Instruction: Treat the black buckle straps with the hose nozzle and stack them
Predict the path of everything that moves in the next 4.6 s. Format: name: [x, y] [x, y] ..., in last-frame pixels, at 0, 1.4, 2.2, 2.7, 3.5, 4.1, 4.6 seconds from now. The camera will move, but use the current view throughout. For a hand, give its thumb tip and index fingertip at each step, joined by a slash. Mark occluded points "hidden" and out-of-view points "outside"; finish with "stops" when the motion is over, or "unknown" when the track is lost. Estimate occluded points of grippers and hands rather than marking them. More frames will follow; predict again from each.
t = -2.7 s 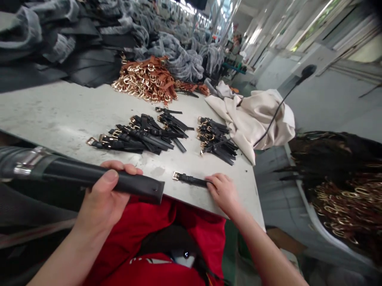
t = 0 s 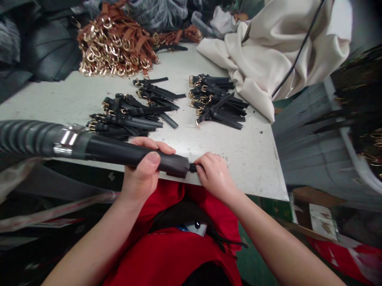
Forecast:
black hose nozzle: [136, 156] [145, 158] [85, 164] [160, 144] [156, 137] [127, 146] [163, 145]
black buckle strap: [193, 168] [197, 168] [196, 154] [207, 154] [202, 153] [201, 153] [208, 153]
left hand: [164, 154]/[158, 149] [145, 151]/[146, 148] [93, 155]/[97, 150] [166, 135]/[162, 136] [177, 131]/[170, 130] [134, 135]/[132, 136] [166, 138]/[163, 137]
right hand: [199, 166]/[194, 167] [200, 166]/[195, 166] [197, 162]/[196, 154] [204, 157]/[197, 151] [209, 156]/[200, 145] [204, 156]/[199, 150] [206, 155]/[200, 151]

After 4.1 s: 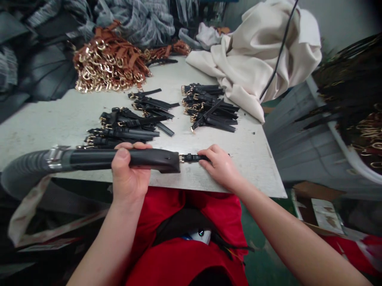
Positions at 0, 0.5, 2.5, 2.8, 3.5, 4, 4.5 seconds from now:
black hose nozzle: [125, 159] [160, 154] hidden [83, 184] [159, 153] [114, 161] [74, 188]
black buckle strap: [198, 158] [205, 158] [224, 132] stops
left hand: [132, 147]/[130, 149] [163, 148]/[159, 147] unknown
right hand: [201, 160]/[196, 156] [203, 159]/[198, 156] [202, 161]/[200, 161] [201, 161]/[198, 159] [200, 162]/[198, 164] [200, 162]/[198, 165] [188, 164]/[188, 162]

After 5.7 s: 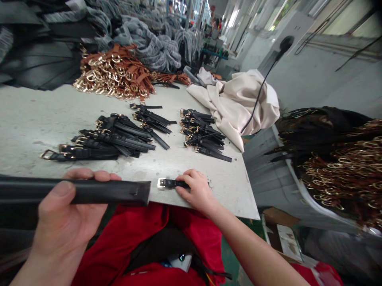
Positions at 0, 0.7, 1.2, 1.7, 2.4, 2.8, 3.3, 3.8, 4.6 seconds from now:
black hose nozzle: [75, 191] [151, 171] [137, 166] [135, 164] [151, 164] [163, 172] [161, 174] [149, 151] [158, 174]
black buckle strap: [178, 184] [190, 182] [181, 184] [182, 182] [190, 184] [196, 184] [196, 187] [185, 182] [196, 188]
left hand: [76, 179]/[88, 175] [163, 167]/[157, 165] [160, 160]/[155, 160] [150, 153]/[144, 156] [159, 152]/[154, 155] [169, 164]/[164, 165] [170, 167]/[168, 166] [148, 135]/[153, 138] [171, 170]/[165, 166]
right hand: [178, 187]/[176, 180] [186, 185]/[182, 178] [188, 182]/[183, 172] [189, 182]/[183, 171] [189, 188]/[186, 176] [192, 187]/[189, 181] [198, 187]/[195, 186] [197, 187]/[195, 185] [192, 192]/[192, 184]

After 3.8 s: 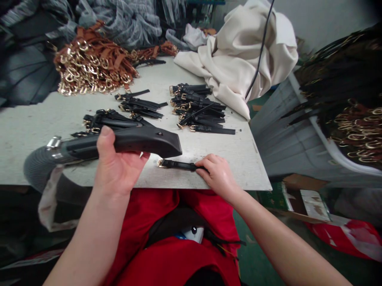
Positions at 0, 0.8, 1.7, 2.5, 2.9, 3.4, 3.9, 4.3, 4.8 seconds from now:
black hose nozzle: [125, 141] [143, 164] [163, 157] [145, 157] [117, 166] [81, 177] [74, 184] [64, 191] [59, 201]
black buckle strap: [184, 165] [196, 170] [206, 171] [198, 170] [192, 169] [191, 169] [190, 179] [186, 169] [182, 178]
left hand: [115, 124]/[127, 126] [155, 156]/[151, 154] [174, 152]/[170, 152] [163, 150]/[161, 150] [134, 158]/[134, 157] [91, 167]/[100, 163] [88, 174]/[96, 170] [78, 179]/[92, 175] [70, 193]/[89, 183]
right hand: [197, 168]/[195, 167] [193, 174]/[192, 165] [211, 170]/[208, 171] [211, 170]/[208, 172] [212, 171]/[207, 169] [209, 174]/[208, 170] [212, 172]/[208, 174] [204, 174]/[208, 174] [198, 178]/[200, 178]

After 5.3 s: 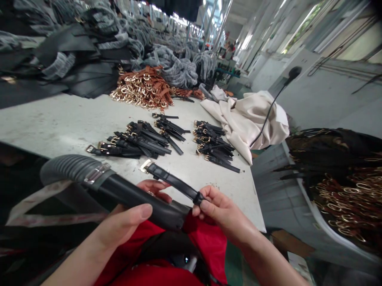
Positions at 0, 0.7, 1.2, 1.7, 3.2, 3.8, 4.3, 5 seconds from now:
black hose nozzle: [140, 203] [145, 210] [141, 207] hidden [160, 187] [155, 176] [158, 164] [166, 159]
black buckle strap: [176, 183] [178, 197] [187, 190] [194, 192] stops
left hand: [150, 205]/[161, 188] [158, 219]/[169, 190] [154, 213]/[163, 193] unknown
right hand: [200, 201]/[200, 202] [190, 214]/[188, 220] [194, 193]/[189, 196] [196, 197]/[192, 186] [198, 193]/[193, 189] stops

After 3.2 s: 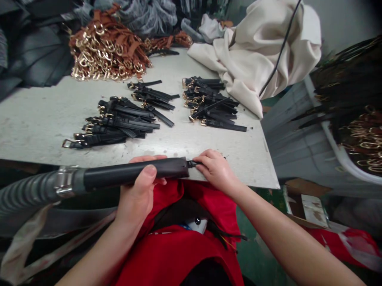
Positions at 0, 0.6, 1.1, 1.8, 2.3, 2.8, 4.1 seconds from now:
black hose nozzle: [137, 172] [132, 160] [127, 147] [140, 137] [140, 137] [143, 141] [153, 134]
left hand: [161, 163]/[158, 160] [142, 149]/[144, 150] [142, 137]/[137, 136] [137, 120]/[152, 126] [138, 120]/[151, 126] [140, 126]/[153, 131] [166, 127]/[176, 128]
right hand: [198, 165]/[192, 163] [199, 164]/[194, 160] [198, 164]/[194, 161] [197, 165]/[194, 163] [197, 164]/[193, 164] [197, 164]/[194, 163] [201, 164]/[197, 155]

